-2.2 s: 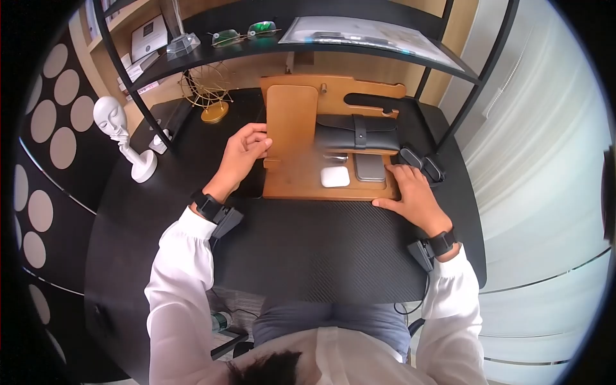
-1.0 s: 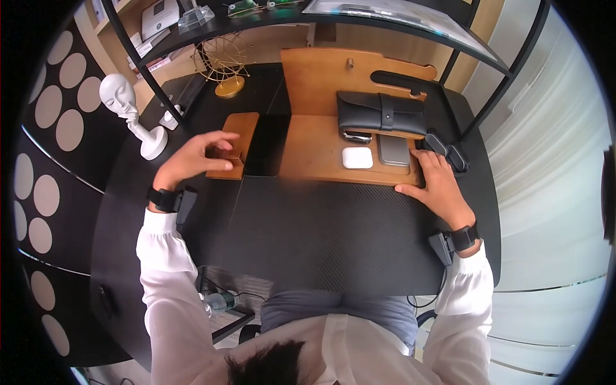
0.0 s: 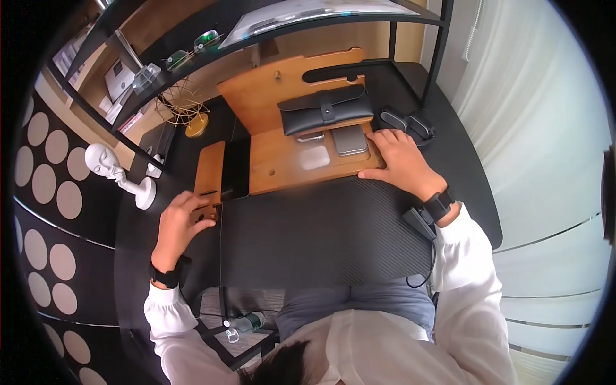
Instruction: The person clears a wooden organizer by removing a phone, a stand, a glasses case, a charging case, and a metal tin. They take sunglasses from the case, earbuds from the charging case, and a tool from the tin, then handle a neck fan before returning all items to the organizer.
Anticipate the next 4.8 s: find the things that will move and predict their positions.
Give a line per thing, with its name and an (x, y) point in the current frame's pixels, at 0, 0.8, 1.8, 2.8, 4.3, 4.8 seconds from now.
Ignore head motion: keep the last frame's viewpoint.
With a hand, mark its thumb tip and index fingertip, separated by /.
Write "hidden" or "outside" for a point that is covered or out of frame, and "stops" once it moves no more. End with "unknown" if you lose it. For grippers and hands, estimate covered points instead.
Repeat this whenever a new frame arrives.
black leather glasses case: (325, 110) (322, 104) (317, 187) (305, 190) (289, 177) (307, 185)
left hand: (210, 222)/(204, 202) (286, 104)/(281, 106) (291, 176)/(296, 157) (278, 176)/(266, 163) (247, 147)/(266, 147) (263, 158)/(286, 158)
right hand: (363, 174)/(371, 135) (358, 159)/(374, 122) (336, 185)/(330, 160) (335, 200)/(322, 178) (342, 161)/(335, 164) (335, 177)/(338, 161)

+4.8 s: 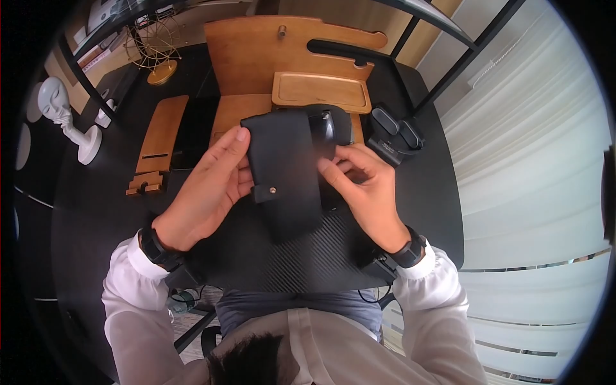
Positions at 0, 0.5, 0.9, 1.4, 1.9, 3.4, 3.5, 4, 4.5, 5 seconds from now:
black leather glasses case: (286, 173) (279, 192) (268, 172) (271, 176) (283, 163) (172, 231) (185, 241) (204, 234) (183, 222) (164, 210)
dark sunglasses: (328, 154) hidden hidden hidden hidden (315, 174) (312, 177) (275, 199) (211, 204) (175, 207)
left hand: (240, 128)/(267, 134) (277, 172)/(291, 163) (252, 137)/(265, 131) (254, 139)/(270, 135) (262, 146)/(269, 135) (172, 218)/(191, 192) (184, 229)/(199, 197) (198, 273)/(208, 238) (184, 254)/(181, 227) (155, 250)/(155, 227)
right hand: (321, 170)/(327, 152) (306, 197)/(301, 185) (331, 166)/(331, 141) (303, 202)/(297, 151) (349, 154)/(337, 127) (319, 163)/(311, 162) (315, 168)/(307, 164) (292, 189)/(284, 177) (241, 183)/(244, 165) (222, 180)/(221, 162)

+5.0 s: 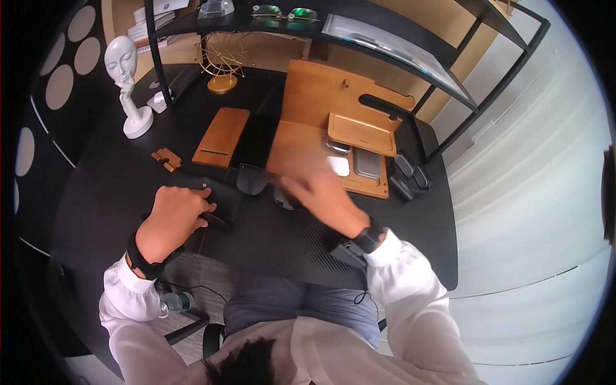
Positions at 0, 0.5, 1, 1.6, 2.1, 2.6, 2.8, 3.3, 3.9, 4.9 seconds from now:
black leather glasses case: (216, 199) (202, 187) stops
dark sunglasses: (267, 186) (275, 176) (284, 167) stops
white earbud charging case: (338, 167) (338, 167) (338, 169) (330, 205) (323, 205) (322, 209) (319, 198) (311, 200) (306, 209) (311, 218)
left hand: (203, 229)/(209, 210) (317, 197)/(321, 163) (340, 177)/(348, 158) (327, 214)/(342, 190) (323, 209)/(335, 188) (322, 214)/(340, 191) (317, 206)/(337, 182) (314, 208)/(328, 186) (311, 215)/(323, 193) (320, 227)/(330, 199)
right hand: (288, 182)/(289, 169) (348, 188)/(352, 164) (354, 181)/(359, 161) (349, 200)/(343, 190) (344, 203)/(339, 197) (341, 204)/(340, 201) (349, 194)/(349, 192) (342, 207)/(348, 198) (345, 206)/(349, 195) (352, 189)/(350, 186)

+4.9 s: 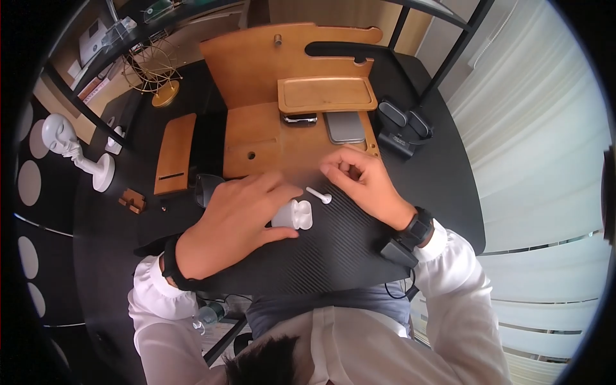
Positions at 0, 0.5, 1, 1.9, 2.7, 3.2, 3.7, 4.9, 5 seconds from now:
chrome mini shaver body: (299, 119) (299, 119) (290, 127) (302, 190) (304, 186) (301, 227) (279, 242) hidden hidden
twin rotary shaver head: hidden hidden hidden (324, 188) (353, 188) (368, 197) (322, 239) (293, 249) (292, 250)
metal tin base with foam insert: (345, 128) (345, 128) (345, 128) (345, 128) (345, 128) (345, 128) (345, 128) (348, 143) (347, 143)
silver metal tin lid: (345, 126) (345, 126) (345, 126) (345, 126) (345, 126) (345, 126) (345, 126) (348, 140) (347, 139)
left hand: (293, 236)/(294, 198) outside (317, 332)/(297, 298) (303, 190)/(293, 169) (294, 171)/(309, 160) (298, 253)/(303, 207) (267, 260)/(274, 224) (309, 247)/(309, 214) (309, 235)/(308, 201)
right hand: (325, 171)/(323, 167) (311, 162)/(320, 124) (299, 143)/(303, 105) (318, 215)/(308, 148) (356, 200)/(342, 179) (366, 216)/(351, 193) (321, 254)/(306, 235) (341, 150)/(355, 130) (346, 157)/(358, 136)

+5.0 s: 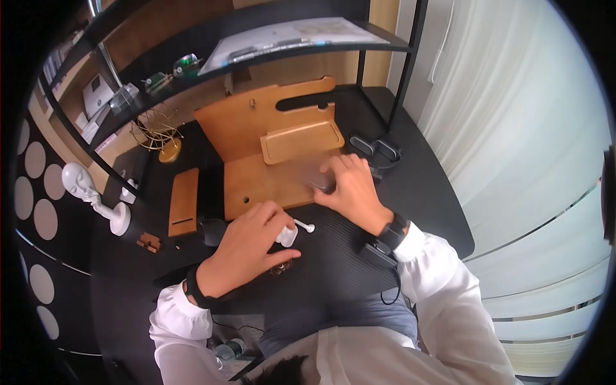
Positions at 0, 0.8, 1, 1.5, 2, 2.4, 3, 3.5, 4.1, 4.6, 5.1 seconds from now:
metal tin base with foam insert: (321, 179) (309, 229) (306, 222) (296, 217) (306, 222) (316, 236) (345, 235) (338, 236) stops
silver metal tin lid: (321, 176) (310, 226) (310, 218) (315, 214) (381, 209) (383, 210) (388, 213) stops
silver ring-shaped pointed tool: hidden hidden hidden hidden (306, 221) (316, 233) (345, 235) (339, 231) (338, 231) (338, 230) (353, 222)
left hand: (293, 256)/(288, 228) (307, 249)/(307, 202) (308, 245)/(301, 184) (303, 247)/(294, 179) (294, 240)/(300, 190) (298, 254)/(314, 205) (322, 294)/(346, 257) (321, 296)/(343, 259) (318, 296)/(340, 263) stops
right hand: (320, 191)/(327, 172) (320, 247)/(312, 210) (318, 246)/(311, 205) (320, 242)/(316, 200) (382, 210)/(387, 201) (373, 214)/(384, 201) (365, 241)/(371, 236) (339, 242)/(345, 233) (333, 238)/(344, 236) (332, 239)/(343, 237) (348, 228)/(352, 225)

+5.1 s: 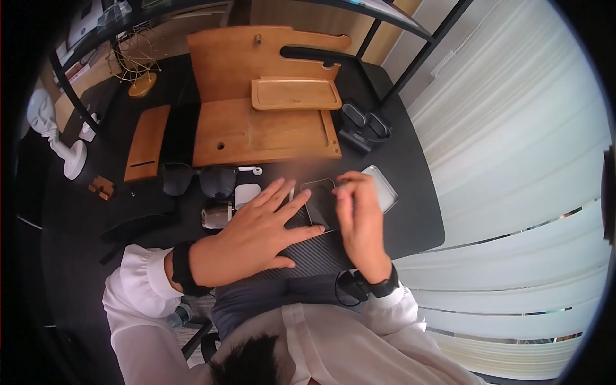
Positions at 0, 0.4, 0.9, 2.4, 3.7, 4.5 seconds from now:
silver ring-shaped pointed tool: (342, 189) (344, 197) (346, 205) stops
shallow wooden tray: (295, 93) (295, 93) (295, 93) (292, 104) (270, 131) (270, 131)
left hand: (291, 265)/(322, 232) (285, 264)/(318, 231) (287, 265)/(320, 228) (294, 264)/(327, 215) (228, 158)/(227, 128) (215, 164)/(217, 141)
right hand: (338, 193)/(343, 191) (355, 189)/(361, 187) (366, 173)/(377, 166) (335, 110)/(322, 104) (323, 85)/(333, 81) (533, 354)/(544, 343)

